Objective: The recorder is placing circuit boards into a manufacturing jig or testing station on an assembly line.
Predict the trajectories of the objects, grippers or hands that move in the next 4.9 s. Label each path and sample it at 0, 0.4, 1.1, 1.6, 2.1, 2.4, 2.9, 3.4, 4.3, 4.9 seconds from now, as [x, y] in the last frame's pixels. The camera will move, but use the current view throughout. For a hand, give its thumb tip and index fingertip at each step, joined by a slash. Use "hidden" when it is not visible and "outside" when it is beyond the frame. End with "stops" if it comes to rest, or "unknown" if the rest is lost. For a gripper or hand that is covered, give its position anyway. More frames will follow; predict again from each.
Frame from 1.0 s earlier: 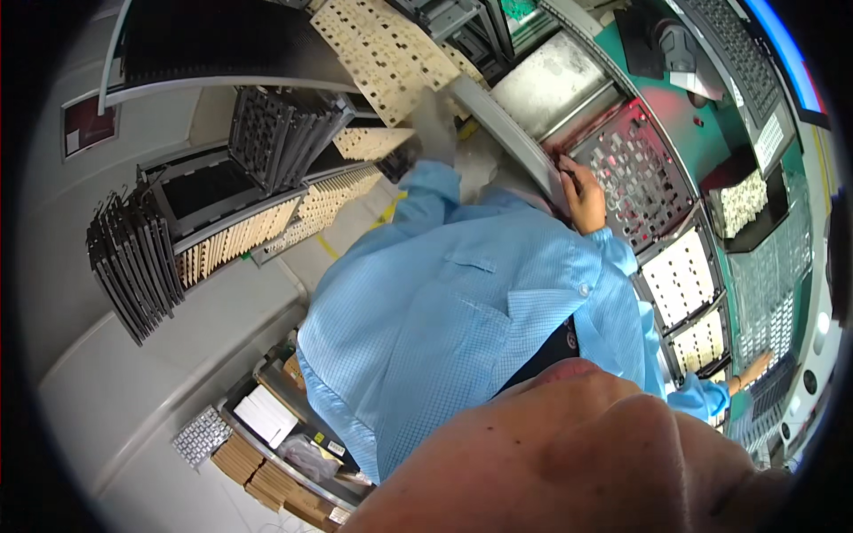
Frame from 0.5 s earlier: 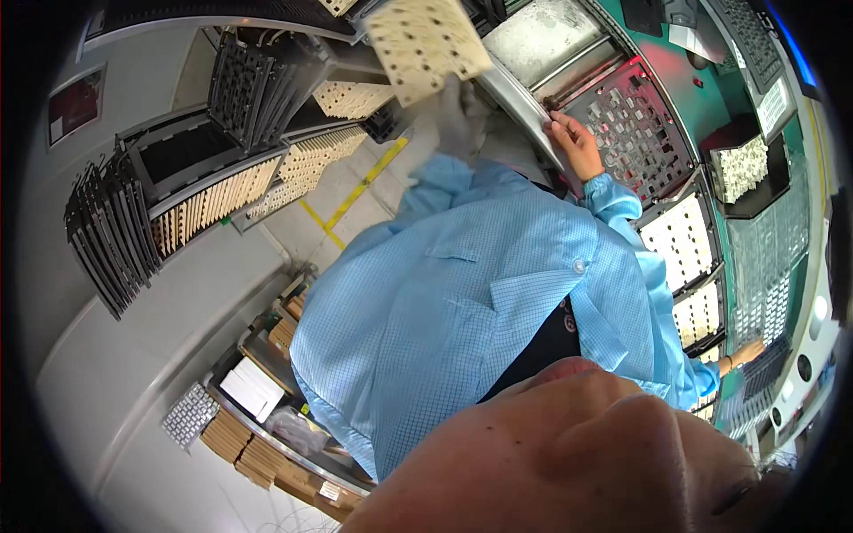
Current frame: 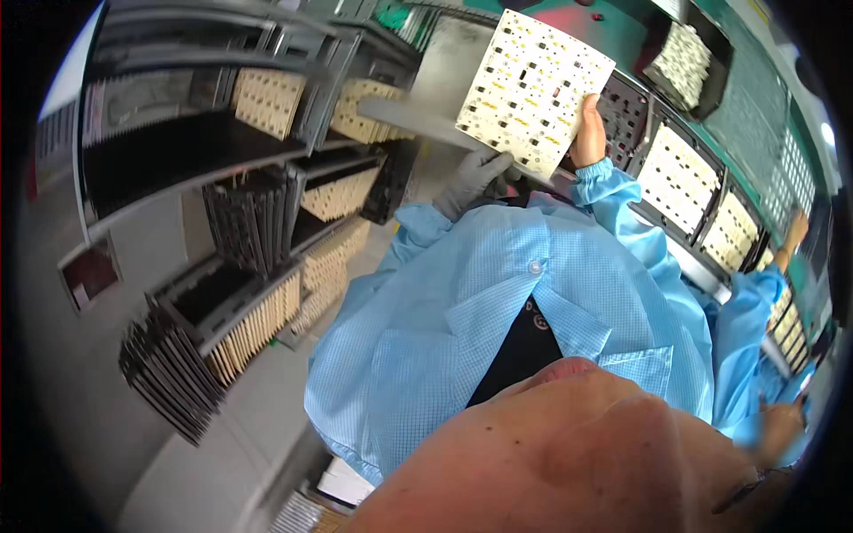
cream circuit board panel: [536, 93] [576, 72] [560, 98] [601, 120] [613, 120] [636, 130] stops
left hand: [509, 157]/[515, 161] [480, 121]/[487, 124] [499, 87]/[520, 96] [541, 126]/[556, 135] [548, 142]/[548, 124] [567, 76]/[566, 59] [575, 67]/[568, 58] [536, 147]/[543, 136] [544, 143]/[548, 138] [551, 148]/[551, 141]
right hand: [593, 95]/[566, 89] [633, 69]/[606, 65] [599, 73]/[583, 88] [576, 176]/[593, 144] [592, 163]/[599, 140] [648, 128]/[657, 119] [647, 114]/[657, 110] [640, 120]/[648, 106] [613, 187]/[627, 201] [640, 148]/[649, 148]

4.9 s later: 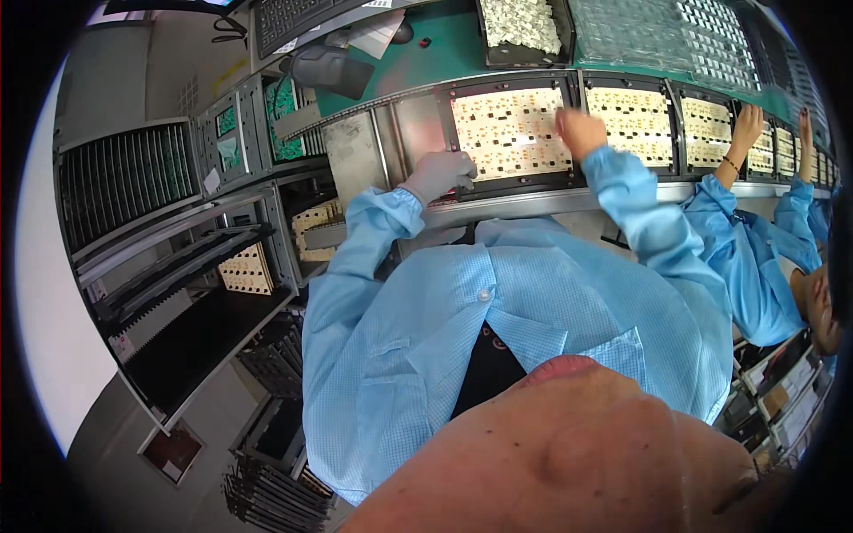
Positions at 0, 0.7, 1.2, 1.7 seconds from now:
small white component: hidden [522, 138] [554, 130] hidden
left hand: [470, 186]/[469, 177] [519, 150]/[520, 139] [535, 158]/[529, 148] [488, 166]/[471, 138]
right hand: [552, 123]/[561, 116] [520, 145]/[525, 138] [558, 135]/[559, 128] [574, 100]/[578, 93]

